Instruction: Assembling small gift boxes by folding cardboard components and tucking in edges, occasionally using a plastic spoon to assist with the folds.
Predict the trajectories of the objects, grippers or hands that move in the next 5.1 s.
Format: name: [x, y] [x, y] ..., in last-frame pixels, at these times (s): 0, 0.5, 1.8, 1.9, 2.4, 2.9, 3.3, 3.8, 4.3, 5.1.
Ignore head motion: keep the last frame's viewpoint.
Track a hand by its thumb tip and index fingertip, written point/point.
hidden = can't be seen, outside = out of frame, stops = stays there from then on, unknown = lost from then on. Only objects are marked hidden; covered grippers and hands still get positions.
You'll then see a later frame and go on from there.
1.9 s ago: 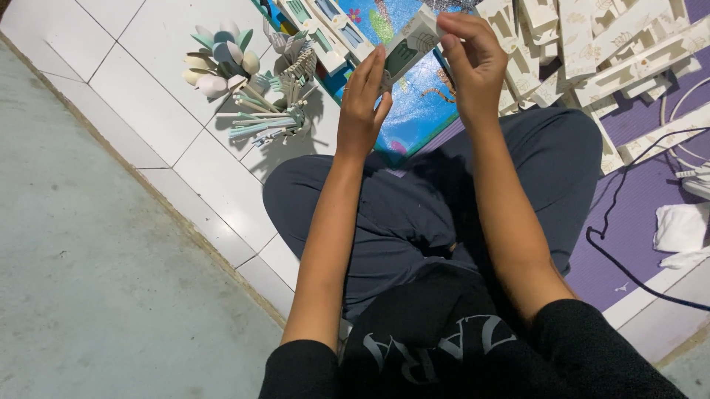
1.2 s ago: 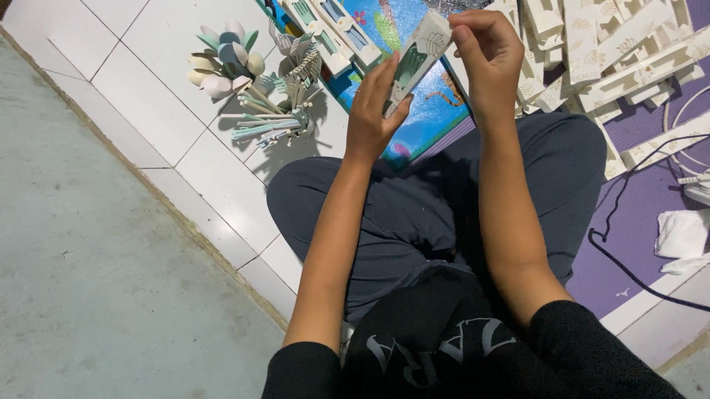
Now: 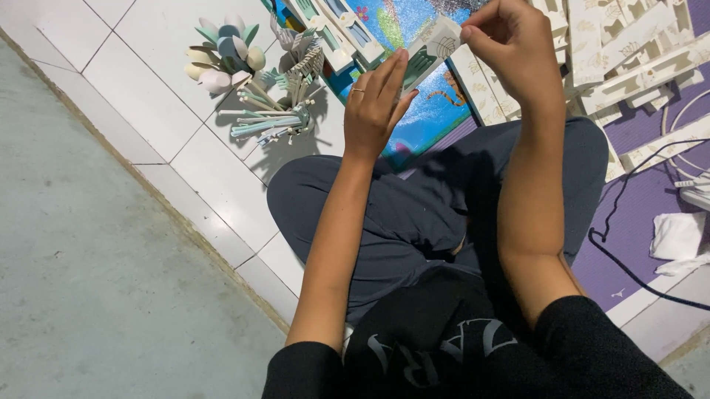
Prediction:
white windowed gift box with green cutlery: [422, 61] [420, 62] [418, 65] [419, 65] [419, 65] [409, 63] [428, 53] outside [420, 18] [415, 38]
left hand: [413, 88]/[404, 55] [415, 93]/[403, 55] [416, 98]/[404, 59] [416, 98]/[403, 59] [416, 97]/[402, 59] [413, 95]/[395, 56] [411, 87]/[400, 48] [406, 78]/[392, 40] [408, 88]/[399, 62] [412, 90]/[403, 71]
right hand: [462, 31]/[467, 25] [466, 35]/[464, 24] [439, 59]/[447, 22] [439, 60]/[447, 23] [440, 61]/[455, 15] [421, 64]/[441, 14] [458, 18]/outside [417, 78]/[433, 29] [419, 96]/[435, 59] [420, 104]/[424, 86]

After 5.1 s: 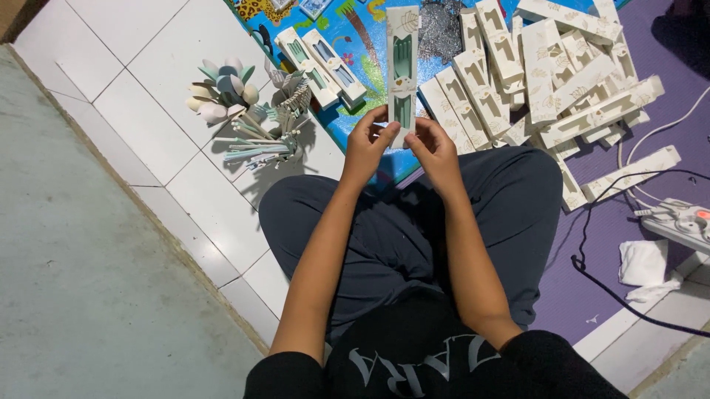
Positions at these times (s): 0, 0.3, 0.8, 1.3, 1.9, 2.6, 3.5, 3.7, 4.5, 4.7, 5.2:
white windowed gift box with green cutlery: [402, 80] [407, 79] [399, 88] [400, 88] [410, 84] [433, 84] [418, 82] [420, 82] [411, 77] [414, 79] [413, 83]
left hand: [400, 123]/[392, 108] [402, 123]/[395, 107] [398, 120]/[392, 108] [399, 121]/[392, 108] [406, 125]/[399, 111] [417, 151]/[409, 114] [405, 149]/[398, 114] [405, 149]/[398, 113] [401, 150]/[399, 105] [400, 149]/[409, 108] [403, 149]/[409, 115]
right hand: [407, 136]/[410, 121] [408, 134]/[411, 120] [407, 138]/[411, 123] [408, 137]/[412, 123] [412, 137]/[415, 123] [426, 138]/[431, 123] [417, 141]/[424, 118] stops

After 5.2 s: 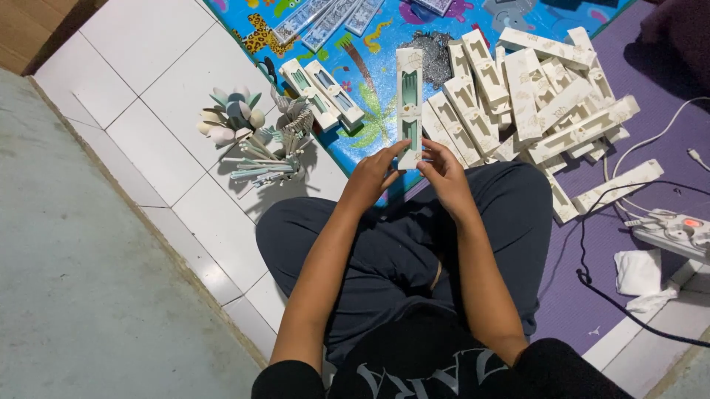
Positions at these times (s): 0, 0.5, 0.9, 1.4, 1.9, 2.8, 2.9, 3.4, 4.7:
white windowed gift box with green cutlery: [409, 110] [416, 108] [411, 105] [406, 106] [559, 42] [474, 74] [431, 92] [404, 107] [413, 102]
right hand: [418, 161]/[423, 140] [420, 161]/[427, 138] [417, 160]/[423, 137] [415, 160]/[422, 138] [539, 110]/[563, 87] [465, 140]/[487, 113] [432, 155]/[450, 123] [415, 164]/[422, 135] [413, 163]/[426, 130]

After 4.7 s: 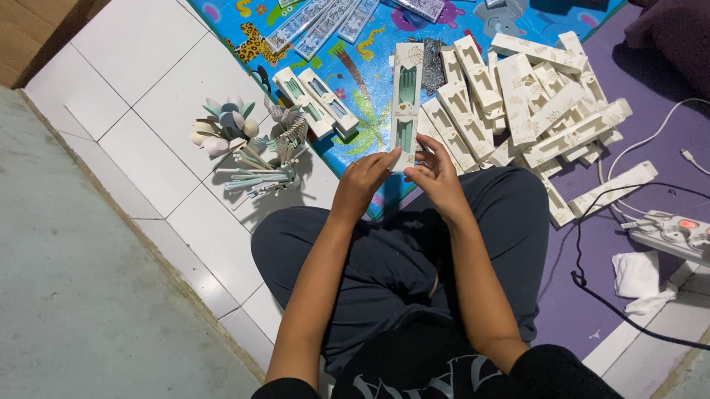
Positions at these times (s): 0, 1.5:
white windowed gift box with green cutlery: [406, 109] [417, 119]

